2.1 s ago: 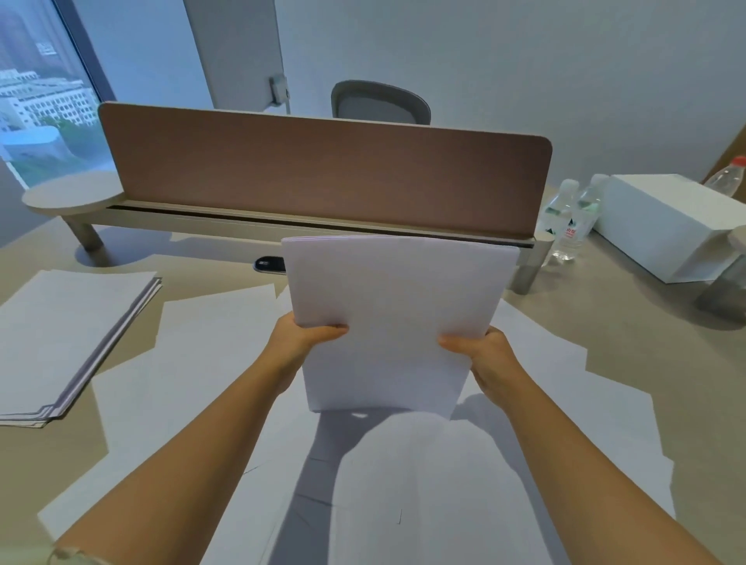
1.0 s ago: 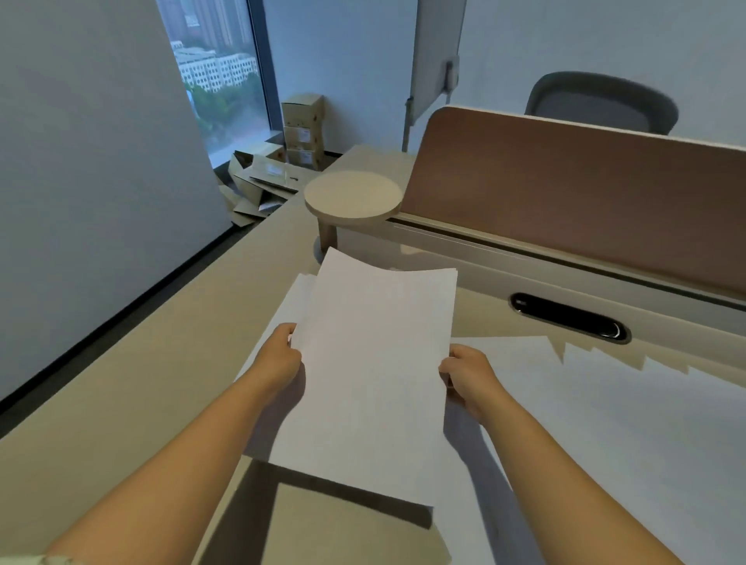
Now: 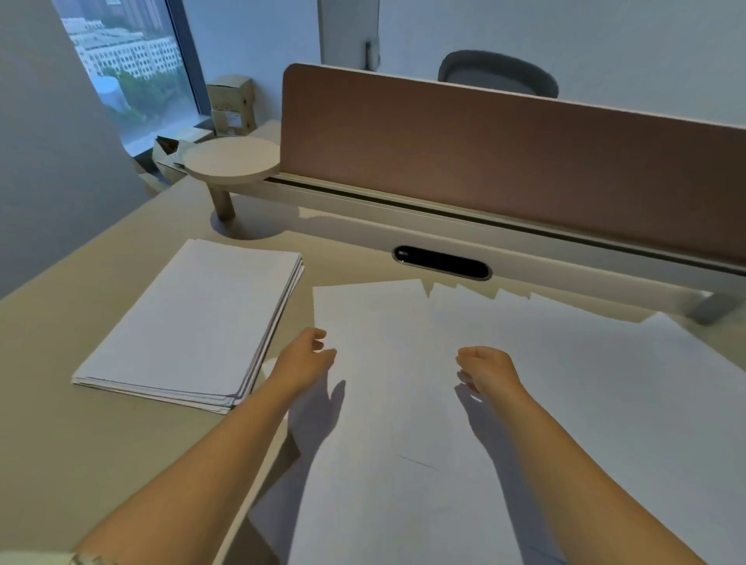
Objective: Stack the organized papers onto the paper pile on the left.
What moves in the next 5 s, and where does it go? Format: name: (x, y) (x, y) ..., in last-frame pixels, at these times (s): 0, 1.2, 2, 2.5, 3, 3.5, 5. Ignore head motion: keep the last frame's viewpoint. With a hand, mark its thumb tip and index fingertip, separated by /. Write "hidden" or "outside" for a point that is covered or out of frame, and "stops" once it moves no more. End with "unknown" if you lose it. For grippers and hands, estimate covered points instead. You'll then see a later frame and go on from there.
bunch of white paper sheets: hidden (493, 444) (482, 450) (456, 410) (458, 431) (472, 429) (491, 436)
left hand: (333, 348)/(324, 331) (409, 401)/(373, 362) (443, 415)/(403, 384) (377, 391)/(352, 377) (393, 380)/(350, 351) (402, 367)/(371, 349) (409, 400)/(413, 411)
right hand: (455, 360)/(457, 356) (571, 439)/(618, 425) (537, 449)/(558, 432) (545, 425)/(537, 411) (533, 411)/(577, 394) (547, 406)/(578, 391) (570, 459)/(565, 443)

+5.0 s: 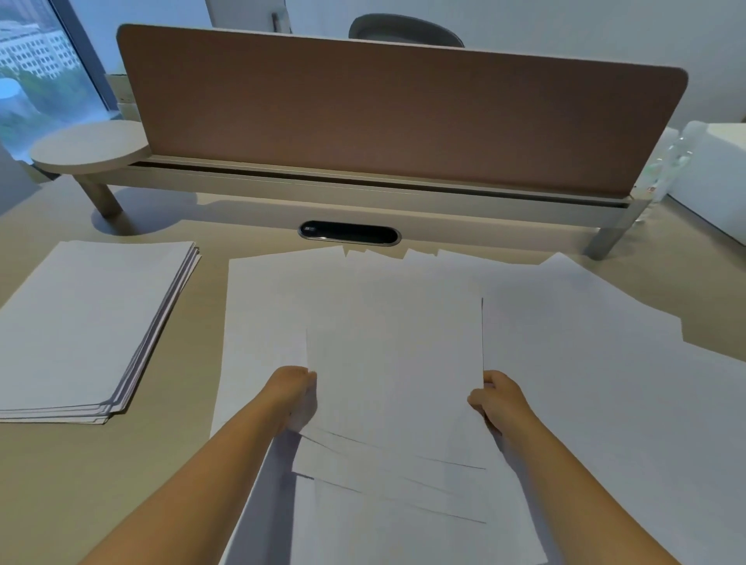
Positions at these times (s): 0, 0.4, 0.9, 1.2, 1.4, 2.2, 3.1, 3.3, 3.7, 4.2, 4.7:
bunch of white paper sheets: (394, 396) (395, 377) (395, 381) (395, 380) (401, 380) (414, 373) (394, 375) (387, 381) (358, 358) (362, 385) (395, 376)
left hand: (313, 376)/(312, 385) (303, 342)/(297, 363) (309, 333)/(271, 319) (333, 333)/(298, 306) (323, 325)/(290, 318) (338, 335)/(324, 332) (330, 349)/(319, 361) (337, 377)/(321, 374) (290, 364)/(286, 353) (298, 364)/(277, 358) (342, 362)/(326, 353)
right hand: (470, 404)/(465, 390) (480, 369)/(474, 369) (479, 365)/(525, 352) (461, 355)/(492, 336) (500, 357)/(530, 353) (503, 355)/(507, 362) (459, 349)/(472, 342) (447, 367)/(466, 353) (435, 380)/(448, 379) (450, 378)/(476, 368) (451, 366)/(468, 348)

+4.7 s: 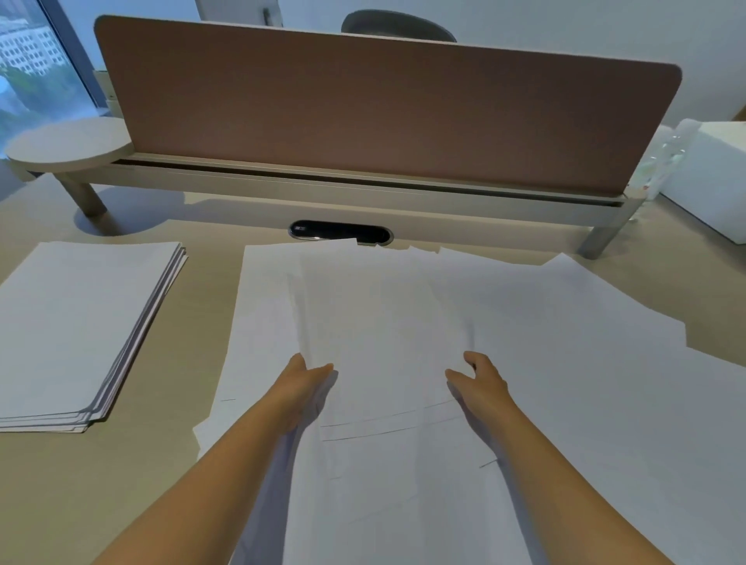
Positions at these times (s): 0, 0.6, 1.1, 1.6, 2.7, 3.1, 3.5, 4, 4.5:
bunch of white paper sheets: (387, 379) (365, 316) (366, 209) (364, 251) (370, 258) (372, 287) (373, 293) (372, 258) (369, 286)
left hand: (332, 365)/(317, 356) (284, 337)/(291, 312) (257, 235)/(264, 200) (272, 254)/(261, 215) (308, 288)/(303, 255) (303, 242)/(286, 213) (298, 270)/(295, 244) (301, 282)/(298, 274) (317, 330)/(307, 295)
right hand: (443, 369)/(461, 350) (429, 344)/(436, 340) (443, 238)/(449, 228) (436, 263)/(449, 244) (417, 258)/(430, 237) (433, 238)/(448, 206) (428, 255)/(439, 241) (429, 278)/(436, 264) (408, 325)/(416, 302)

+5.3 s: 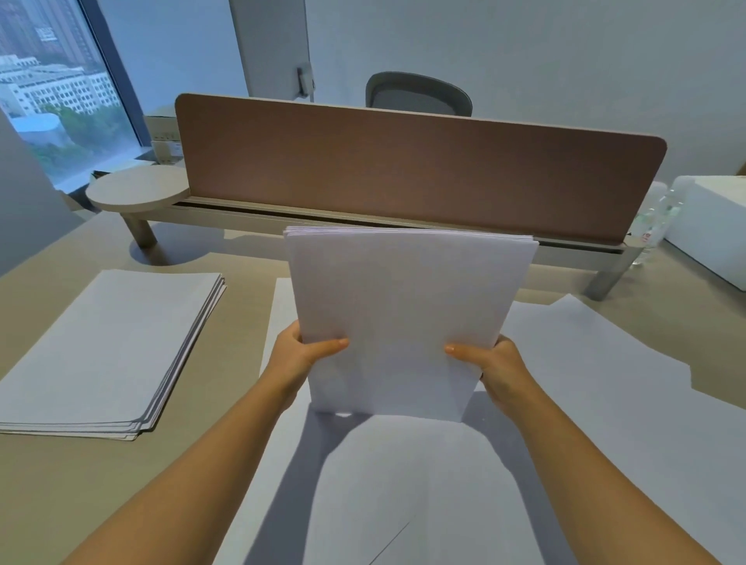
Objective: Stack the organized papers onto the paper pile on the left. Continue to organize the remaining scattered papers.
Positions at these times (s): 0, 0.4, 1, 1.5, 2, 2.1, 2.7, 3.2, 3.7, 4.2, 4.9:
bunch of white paper sheets: (402, 323) (404, 317) (227, 325) (147, 359) (133, 340) stops
bunch of white paper sheets: hidden hidden hidden hidden hidden hidden (420, 463) (427, 465) (417, 435) (419, 408) (435, 440)
left hand: (354, 345)/(340, 316) (353, 368)/(345, 338) (122, 325)/(134, 318) (38, 346)/(47, 332) (140, 319)/(154, 316) (187, 323)/(198, 322) (350, 419)/(328, 382) (356, 420)/(326, 415) (354, 396)/(324, 383) (333, 369)/(316, 357) (382, 389)/(355, 358)
right hand: (439, 347)/(448, 325) (441, 356)/(448, 339) (279, 321)/(271, 318) (191, 341)/(169, 339) (258, 336)/(263, 336) (295, 341)/(295, 338) (513, 443)/(542, 426) (505, 442)/(521, 429) (481, 408)/(481, 410) (513, 409)/(513, 417) (510, 413)/(544, 413)

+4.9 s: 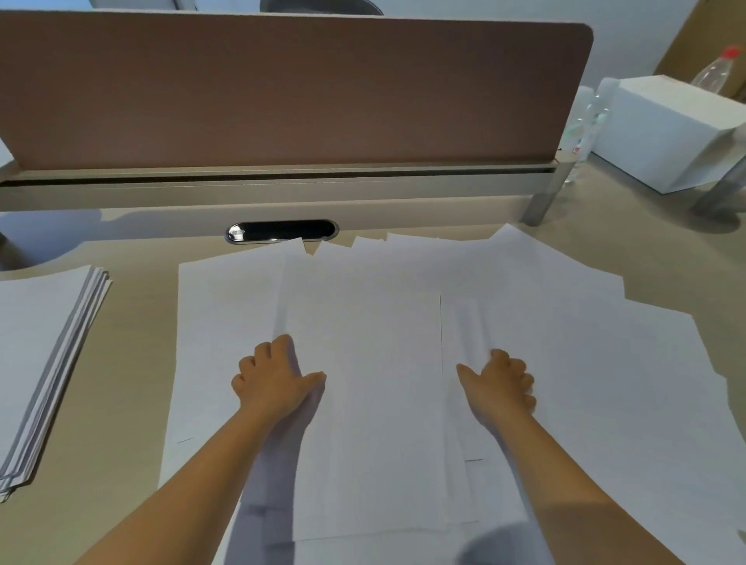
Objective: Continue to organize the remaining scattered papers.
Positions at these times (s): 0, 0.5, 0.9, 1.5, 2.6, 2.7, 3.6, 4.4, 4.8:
bunch of white paper sheets: (385, 408) (387, 405) (389, 399) (368, 385) (482, 404) (487, 405) (542, 378) (349, 371) (301, 368)
left hand: (318, 367)/(284, 338) (300, 376)/(259, 375) (301, 368)/(291, 380) (287, 382)/(290, 365) (427, 383)/(411, 392) (426, 383)/(418, 395) (452, 361)/(438, 373) (273, 352)/(271, 354) (211, 349)/(208, 357)
right hand: (458, 363)/(493, 354) (474, 379)/(509, 364) (453, 391)/(461, 390) (437, 399)/(456, 391) (537, 409)/(530, 401) (553, 405)/(537, 394) (630, 392)/(630, 386) (423, 367)/(438, 367) (398, 366)/(400, 354)

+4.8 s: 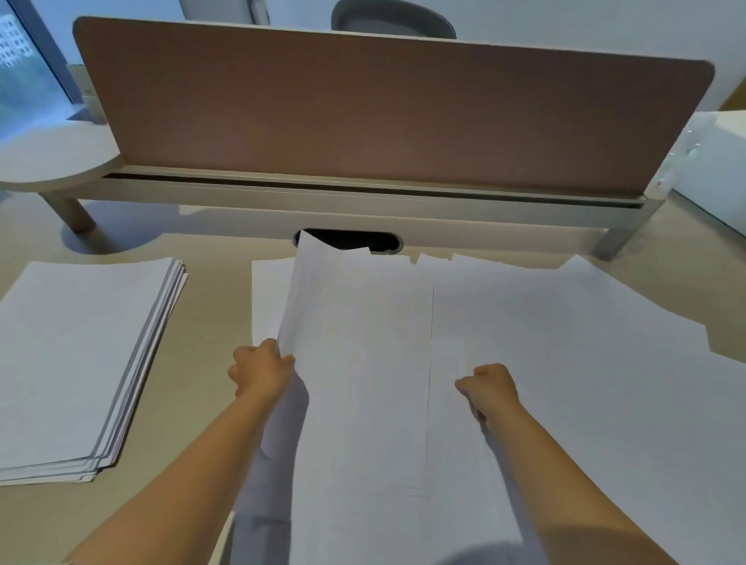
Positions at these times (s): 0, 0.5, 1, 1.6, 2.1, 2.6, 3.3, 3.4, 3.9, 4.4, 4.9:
bunch of white paper sheets: (367, 384) (338, 362) (350, 380) (368, 404) (351, 422) (270, 375) (245, 294) (246, 298) (238, 295) (236, 277) (267, 280)
left hand: (282, 355)/(277, 362) (256, 332)/(244, 306) (281, 341)/(266, 352) (262, 351)/(269, 356) (281, 407)/(270, 397) (175, 364)/(162, 352) (156, 301)/(128, 268) (175, 318)/(145, 286) (134, 250)/(119, 214) (121, 207)/(100, 177) (207, 313)/(198, 285)
right hand: (463, 395)/(469, 384) (480, 356)/(477, 357) (419, 339)/(434, 347) (460, 367)/(455, 344) (406, 387)/(401, 372) (335, 346)/(336, 327) (333, 285)/(343, 251) (329, 293)/(342, 256) (317, 231)/(319, 203) (299, 218)/(305, 193) (312, 299)/(320, 275)

